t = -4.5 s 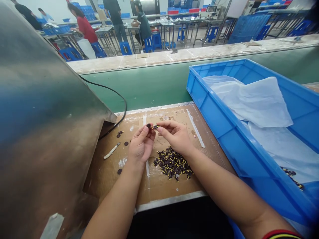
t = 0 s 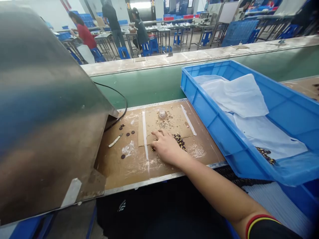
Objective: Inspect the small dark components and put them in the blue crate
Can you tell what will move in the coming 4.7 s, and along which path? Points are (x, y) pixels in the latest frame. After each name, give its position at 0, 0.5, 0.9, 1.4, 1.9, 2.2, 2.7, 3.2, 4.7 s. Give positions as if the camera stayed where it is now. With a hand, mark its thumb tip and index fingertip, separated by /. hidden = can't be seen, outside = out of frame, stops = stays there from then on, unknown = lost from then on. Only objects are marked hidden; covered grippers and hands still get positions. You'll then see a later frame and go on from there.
small black and yellow component: hidden hidden (166, 106) (164, 107) (163, 108) (164, 108) (164, 108) (164, 107) (151, 117)
right hand: (154, 146)/(154, 148) (161, 113)/(156, 113) (166, 106)/(165, 105) (164, 108)/(163, 107) (163, 109)/(161, 108) (165, 109)/(163, 108) (165, 108)/(164, 108) (165, 109)/(163, 108) (152, 119)/(150, 116)

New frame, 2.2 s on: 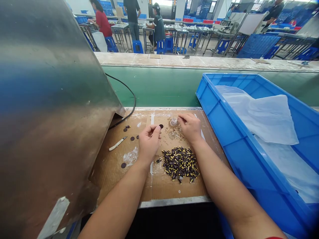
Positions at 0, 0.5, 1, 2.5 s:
small black and yellow component: (178, 116) (179, 116) (178, 116) (167, 129)
right hand: (179, 118)/(177, 116) (180, 117)/(178, 116) (179, 118)/(177, 116) (168, 132)/(166, 127)

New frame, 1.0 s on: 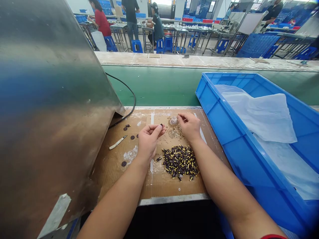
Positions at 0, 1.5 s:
small black and yellow component: (178, 115) (167, 127)
right hand: (179, 117)/(177, 115) (168, 130)/(166, 125)

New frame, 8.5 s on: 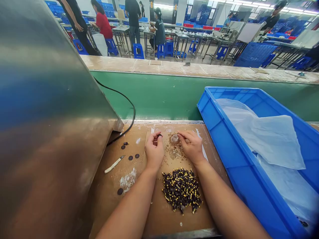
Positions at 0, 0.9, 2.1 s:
small dark round disc: (160, 135) (164, 143) (166, 149)
small black and yellow component: (178, 133) (176, 147) (173, 151)
left hand: (161, 136)/(160, 132) (166, 145)/(164, 141) (167, 151)/(165, 146)
right hand: (180, 135)/(176, 133) (179, 146)/(178, 145) (176, 155)/(173, 149)

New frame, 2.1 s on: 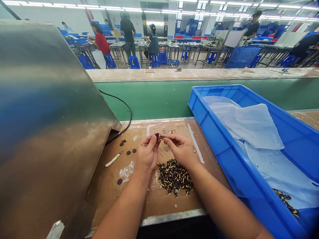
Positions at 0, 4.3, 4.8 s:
right hand: (164, 140)/(162, 136) (200, 227)/(198, 233) (157, 165)/(160, 164)

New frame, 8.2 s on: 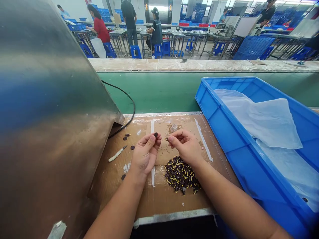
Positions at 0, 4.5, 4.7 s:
right hand: (168, 137)/(170, 137) (192, 188)/(189, 188) (170, 166)/(170, 163)

